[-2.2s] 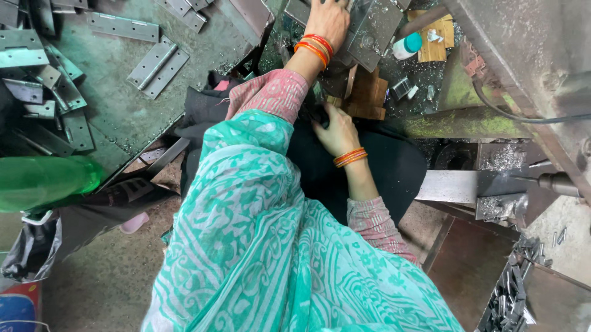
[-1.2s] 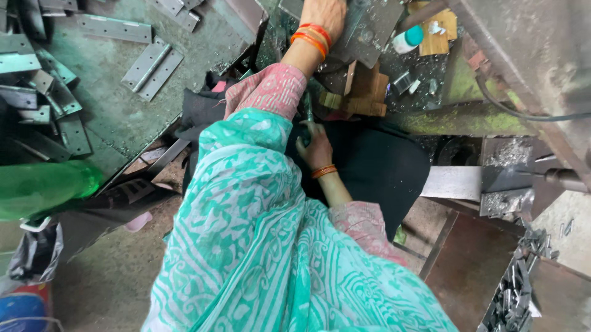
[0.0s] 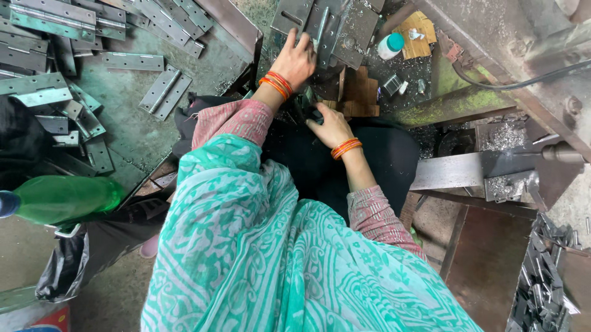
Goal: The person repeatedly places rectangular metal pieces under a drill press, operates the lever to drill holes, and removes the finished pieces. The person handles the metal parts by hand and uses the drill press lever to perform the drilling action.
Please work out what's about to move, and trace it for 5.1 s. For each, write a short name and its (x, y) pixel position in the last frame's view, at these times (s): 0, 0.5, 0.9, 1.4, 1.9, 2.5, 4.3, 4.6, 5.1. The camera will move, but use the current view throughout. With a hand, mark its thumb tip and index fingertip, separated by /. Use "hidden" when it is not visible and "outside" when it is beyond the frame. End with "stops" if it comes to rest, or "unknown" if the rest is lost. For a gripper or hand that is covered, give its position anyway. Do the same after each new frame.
drill press lever with cloth-wrapped grip: (312, 111) (323, 124) (323, 124) (315, 114) (308, 130) (307, 132) (302, 120) (303, 124) (309, 123)
steel butt hinge: (321, 30) (343, 50) (323, 40) (327, 27) (328, 30) (329, 29) hidden hidden hidden
steel butt hinge: (165, 93) (165, 93) (165, 93) (165, 93) (165, 93) (165, 93) (165, 93) (172, 90) (177, 90)
left hand: (309, 61)/(308, 50) (320, 38)/(316, 28) (305, 38)/(308, 9) (312, 62)/(315, 38) (315, 55)/(315, 39) (313, 44)/(314, 38) unknown
right hand: (308, 122)/(314, 106) (352, 75)/(366, 58) (338, 70)/(342, 55) (312, 125)/(319, 104) (302, 140)/(308, 119) (300, 145)/(306, 123) (310, 134)/(305, 108) (309, 132)/(302, 108) (312, 130)/(305, 107)

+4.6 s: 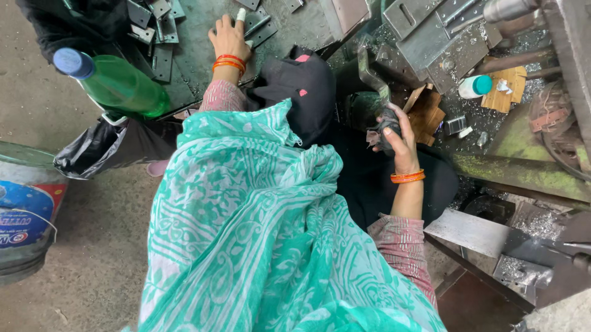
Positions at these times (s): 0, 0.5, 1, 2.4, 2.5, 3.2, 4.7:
drill press lever with cloth-wrapped grip: (388, 118) (393, 120) (396, 122) (368, 129) stops
steel butt hinge: (257, 30) (260, 32) outside (435, 45) (429, 45) (436, 35) (449, 40)
left hand: (248, 43)/(240, 16) (254, 45)/(248, 13) outside (410, 61)/(426, 45) (417, 60)/(429, 43) (424, 39)/(431, 30) (446, 22)/(445, 19)
right hand: (388, 129)/(390, 103) (392, 128)/(394, 103) (394, 132)/(399, 107) (351, 139)/(363, 122) (355, 138)/(369, 119) stops

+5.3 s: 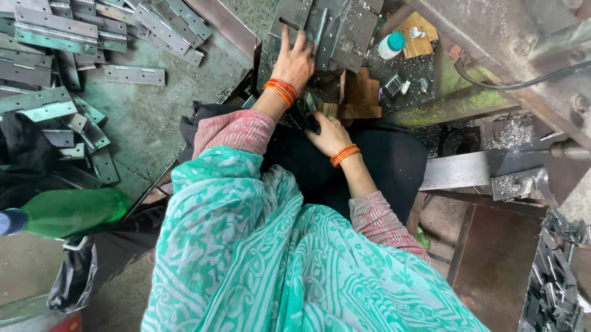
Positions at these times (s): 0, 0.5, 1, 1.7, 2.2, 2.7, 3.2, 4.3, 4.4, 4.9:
drill press lever with cloth-wrapped grip: (311, 117) (325, 128) (325, 128) (310, 131) (312, 125) (314, 115) (307, 130) (305, 122) stops
steel butt hinge: (320, 31) (320, 77) (326, 41) (330, 24) (327, 23) (329, 22) (327, 20) hidden hidden hidden
steel butt hinge: (135, 75) (135, 75) (135, 75) (135, 75) (135, 75) (135, 75) (135, 75) (135, 75) (135, 75) (180, 121)
left hand: (310, 66)/(309, 51) (314, 39)/(310, 30) (307, 27)/(310, 9) (310, 59)/(319, 37) (321, 42)/(319, 22) (316, 36)/(316, 32) (318, 41)/(319, 24) (179, 52)/(179, 50) (164, 63)/(160, 58) (169, 100)/(156, 88)
right hand: (307, 132)/(311, 113) (333, 94)/(346, 75) (342, 66)/(344, 50) (305, 145)/(308, 126) (309, 138)/(315, 118) (311, 127)/(316, 110) (301, 146)/(302, 124) (308, 131)/(299, 111) (308, 129)/(298, 110) (308, 124)/(297, 108)

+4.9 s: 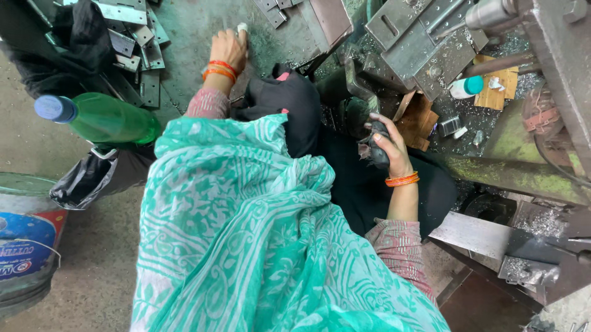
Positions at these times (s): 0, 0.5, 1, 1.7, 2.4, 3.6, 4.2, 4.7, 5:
drill press lever with cloth-wrapped grip: (378, 131) (381, 136) (389, 139) (382, 128) (376, 129) (362, 138) (357, 139) (371, 126) (371, 127)
steel butt hinge: (238, 74) (240, 63) (393, 40) (415, 54) (425, 51) (427, 45) (432, 51) (415, 49) (414, 53)
left hand: (245, 51)/(238, 35) (232, 57)/(231, 25) (396, 25)/(415, 4) (388, 83)/(403, 64) (412, 69)/(411, 57) (419, 56)/(422, 45) (424, 44)/(424, 42) (397, 74)/(392, 71) (396, 75)/(400, 62)
right hand: (378, 136)/(372, 115) (385, 138)/(378, 119) (388, 143)/(384, 124) (374, 143)/(383, 121) (365, 144)/(378, 126) (349, 148)/(361, 130) (344, 150)/(352, 137) (362, 138)/(372, 120) (364, 136)/(377, 120)

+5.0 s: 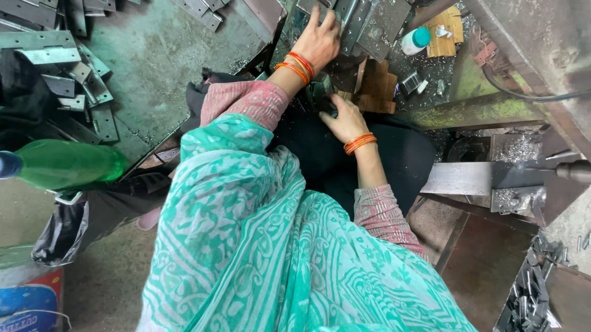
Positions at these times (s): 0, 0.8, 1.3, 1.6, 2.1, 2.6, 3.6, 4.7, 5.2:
drill press lever with cloth-wrapped grip: (326, 103) (339, 116) (338, 111) (325, 114) (330, 100) (319, 119) (324, 107) (318, 90) (314, 90)
steel butt hinge: (349, 18) (360, 27) (352, 11) (359, 11) (357, 7) (358, 8) outside (182, 1) hidden
right hand: (322, 114)/(330, 95) (372, 55)/(379, 45) (334, 97)/(341, 82) (318, 129)/(327, 107) (324, 116)/(331, 94) (312, 128)/(320, 108) (316, 120)/(325, 102) (312, 106)/(306, 81) (307, 94)/(298, 76)

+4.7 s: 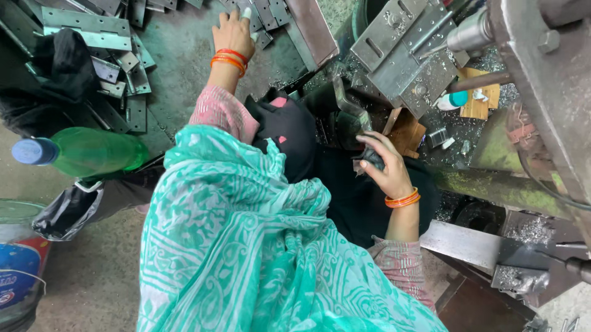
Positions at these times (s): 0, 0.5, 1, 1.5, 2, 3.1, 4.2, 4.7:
drill press lever with cloth-wrapped grip: (369, 149) (364, 146) (366, 148) (366, 164) (371, 174) (367, 171) (364, 165) (364, 165)
bunch of steel hinges: hidden hidden hidden (248, 88) (245, 84) (288, 129) stops
folded steel hinge: hidden hidden hidden (206, 65) (220, 55) stops
right hand: (361, 164)/(361, 139) (362, 155)/(354, 133) (365, 151)/(358, 130) (366, 168)/(357, 147) (369, 174)/(361, 153) (357, 169)/(353, 150) outside (411, 235)/(417, 228)

